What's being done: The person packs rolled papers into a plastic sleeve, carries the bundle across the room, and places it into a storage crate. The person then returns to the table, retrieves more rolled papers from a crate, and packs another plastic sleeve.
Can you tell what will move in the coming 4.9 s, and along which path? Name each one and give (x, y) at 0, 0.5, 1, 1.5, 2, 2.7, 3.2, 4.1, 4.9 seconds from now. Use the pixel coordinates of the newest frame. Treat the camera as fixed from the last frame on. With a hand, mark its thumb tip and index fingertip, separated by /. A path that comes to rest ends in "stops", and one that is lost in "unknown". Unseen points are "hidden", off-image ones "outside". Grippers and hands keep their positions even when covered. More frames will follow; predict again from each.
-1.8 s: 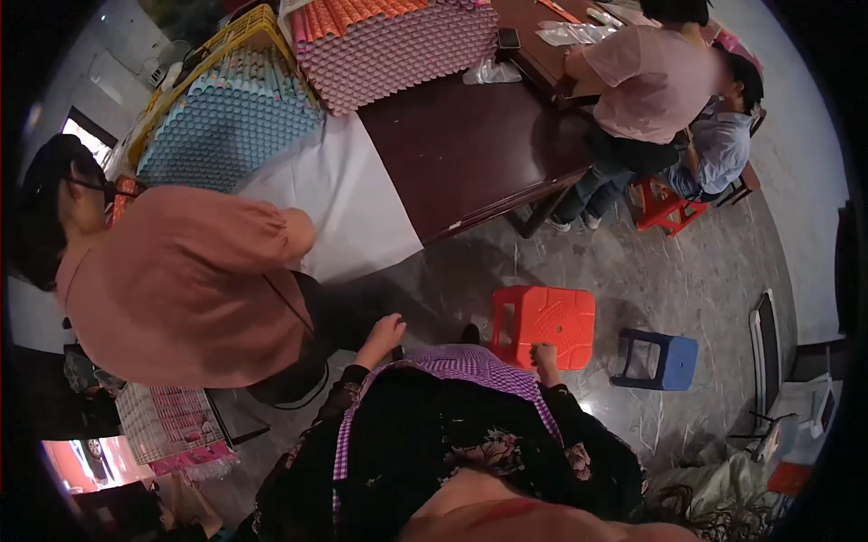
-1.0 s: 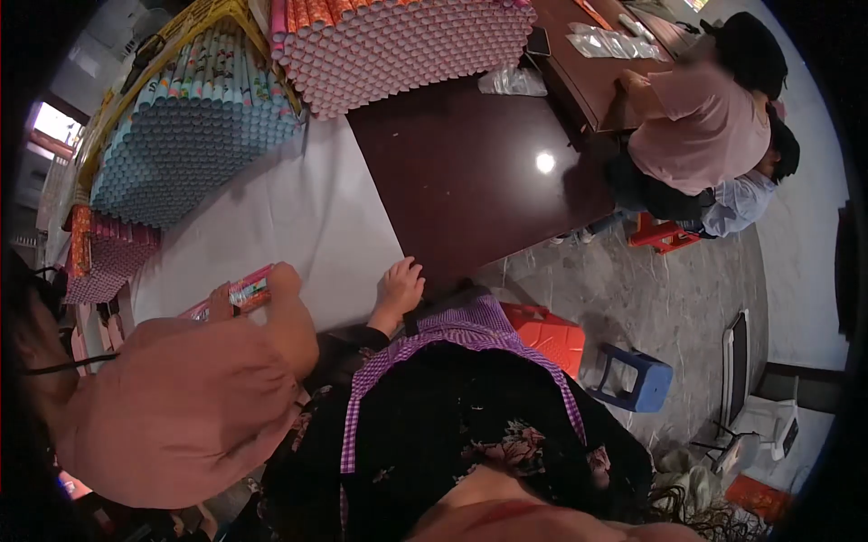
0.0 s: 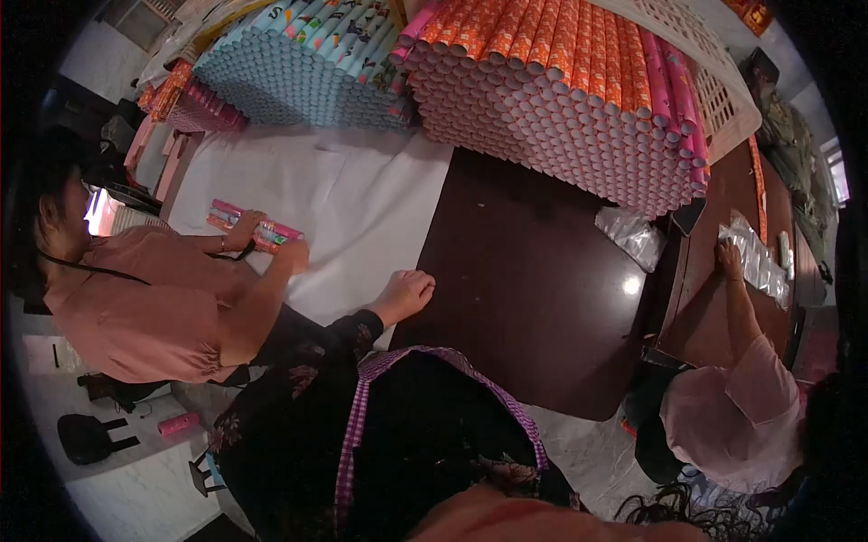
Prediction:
bunch of light blue paper rolls: hidden hidden hidden hidden hidden hidden hidden (384, 58) (385, 134)
left hand: (430, 283)/(429, 280) (292, 68)/(293, 70) (269, 20)/(254, 21) (264, 16)/(259, 22) (266, 18)/(265, 17) (294, 35)/(291, 45) (298, 32)/(296, 44) (382, 82)/(370, 77) (402, 202)/(403, 207)
right hand: (514, 399)/(508, 402) (509, 361)/(505, 367) (501, 362)/(498, 368) (494, 367)/(492, 372) (487, 373)/(486, 379) (487, 390)/(488, 396) (487, 408)/(488, 415) (508, 413)/(508, 422) (509, 331)/(508, 328)

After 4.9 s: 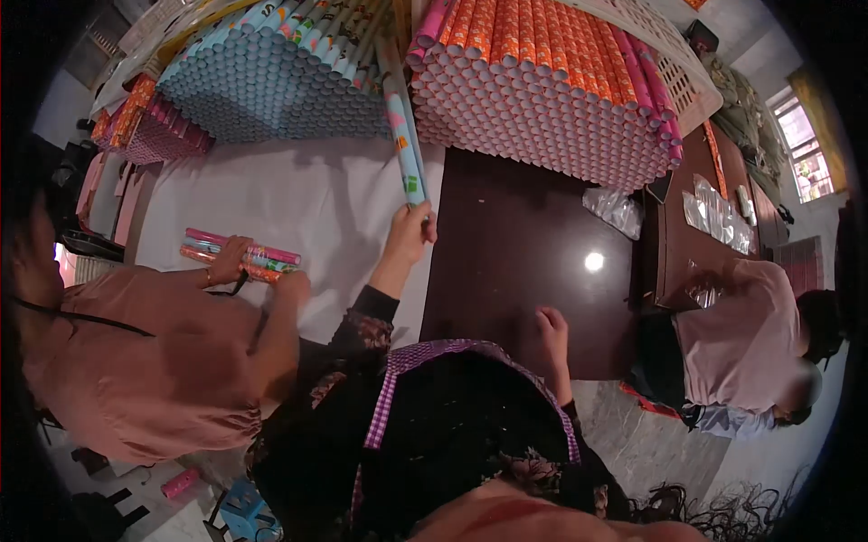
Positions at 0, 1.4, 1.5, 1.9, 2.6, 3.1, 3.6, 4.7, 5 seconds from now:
bunch of light blue paper rolls: (403, 135) (440, 263) (439, 271) (475, 288) (486, 279) (480, 278) (478, 276) (498, 276) (487, 274)
bunch of pink paper rolls: hidden hidden hidden hidden hidden (460, 5) (452, 3) (480, 313) (490, 332)
left hand: (428, 203)/(427, 208) (394, 198)/(395, 206) (391, 212)/(393, 220) (396, 246)/(384, 237) (424, 271)/(427, 256) (424, 269)/(423, 257) (425, 270)/(425, 255) (416, 268)/(420, 258) (415, 261)/(418, 254)
right hand: (539, 312)/(536, 310) (492, 334)/(499, 320) (494, 336)/(499, 322) (514, 311)/(512, 292) (512, 255)/(514, 232) (421, 14)/(454, 25) (435, 18)/(450, 19) (544, 390)/(546, 367) (562, 389)/(558, 369)

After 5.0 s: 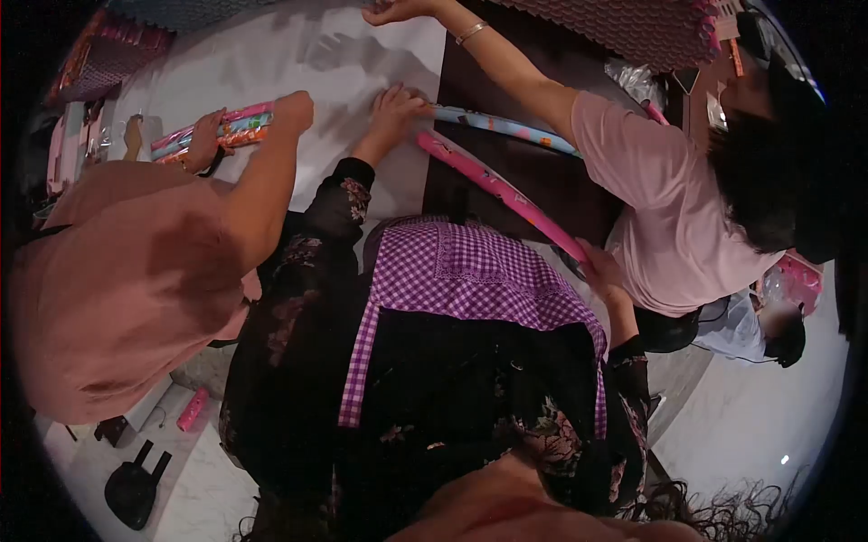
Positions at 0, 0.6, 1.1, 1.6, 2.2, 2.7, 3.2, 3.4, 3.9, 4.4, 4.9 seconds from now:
bunch of light blue paper rolls: (499, 126) (495, 129) (500, 141) (498, 141) (495, 142) (502, 143) (503, 139) (511, 144) (524, 159) (532, 170) (563, 188)
bunch of pink paper rolls: (505, 190) (522, 137) (495, 115) (492, 118) (492, 120) (500, 124) (509, 126) (513, 129) (529, 146) (543, 159) (581, 181)
left hand: (415, 109)/(419, 101) (413, 111)/(424, 103) (422, 114)/(428, 108) (410, 114)/(405, 102) (415, 110)/(393, 87) (417, 107)/(416, 79) (415, 106)/(418, 88) (416, 103)/(418, 85) (432, 104)/(430, 91) (431, 97)/(430, 86) (565, 63)/(559, 52)
right hand: (583, 263)/(580, 238) (595, 222)/(595, 196) (581, 171)/(574, 147) (581, 164)/(569, 142) (576, 168)/(567, 145) (576, 168)/(566, 147) (490, 148)/(488, 108) (458, 135)/(456, 98) (476, 148)/(476, 114) (478, 151)/(484, 120) (535, 158)/(549, 133)

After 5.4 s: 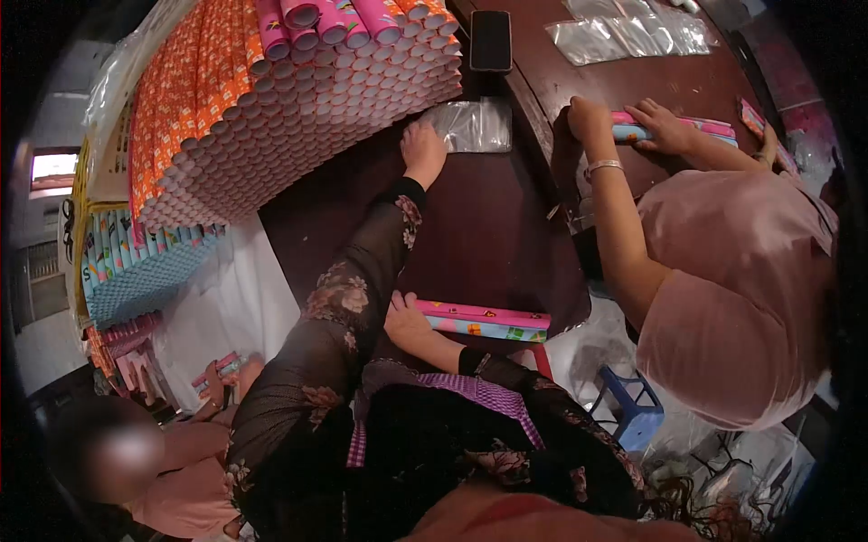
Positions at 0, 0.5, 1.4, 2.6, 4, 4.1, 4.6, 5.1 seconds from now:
bunch of light blue paper rolls: (454, 325) (427, 318) (418, 319) (418, 319) (418, 324) (417, 324) (420, 323) (413, 323)
bunch of pink paper rolls: (456, 310) (428, 305) (417, 308) (416, 305) (414, 311) (415, 310) (419, 309) (409, 310)
clear plastic sleeve: (465, 126) (363, 124) (304, 343) (315, 303) (189, 330) (229, 309) (292, 302) (280, 304)
left hand: (444, 131)/(424, 126) (338, 137)/(340, 141) (294, 386)/(277, 382) (313, 254)/(311, 251) (177, 353)/(174, 355) (239, 329)/(233, 332) (311, 314)/(308, 314) (280, 299)/(266, 284)
right hand: (390, 319)/(382, 298) (378, 315)/(363, 293) (378, 318)/(361, 294) (377, 319)/(360, 293) (378, 322)/(360, 299) (375, 322)/(359, 300) (377, 323)/(361, 300) (376, 325)/(354, 303)

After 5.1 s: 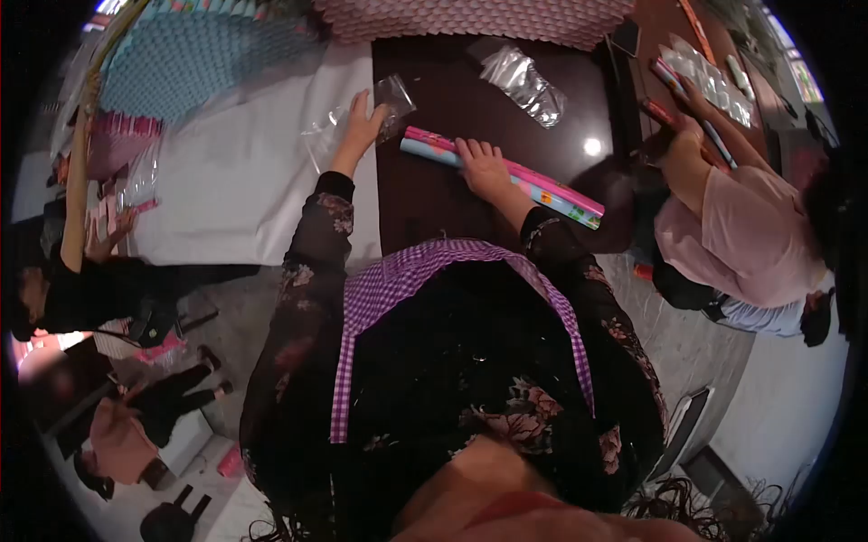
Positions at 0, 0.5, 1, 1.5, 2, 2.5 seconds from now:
bunch of light blue paper rolls: (506, 180) (500, 190) (496, 182) stops
bunch of pink paper rolls: (509, 167) (500, 175) (495, 167) stops
left hand: (381, 105)/(367, 90) (419, 189)/(420, 162) (406, 190)/(407, 165) stops
right hand: (463, 172)/(459, 140) (458, 190)/(443, 161) (458, 193)/(443, 159) outside outside outside

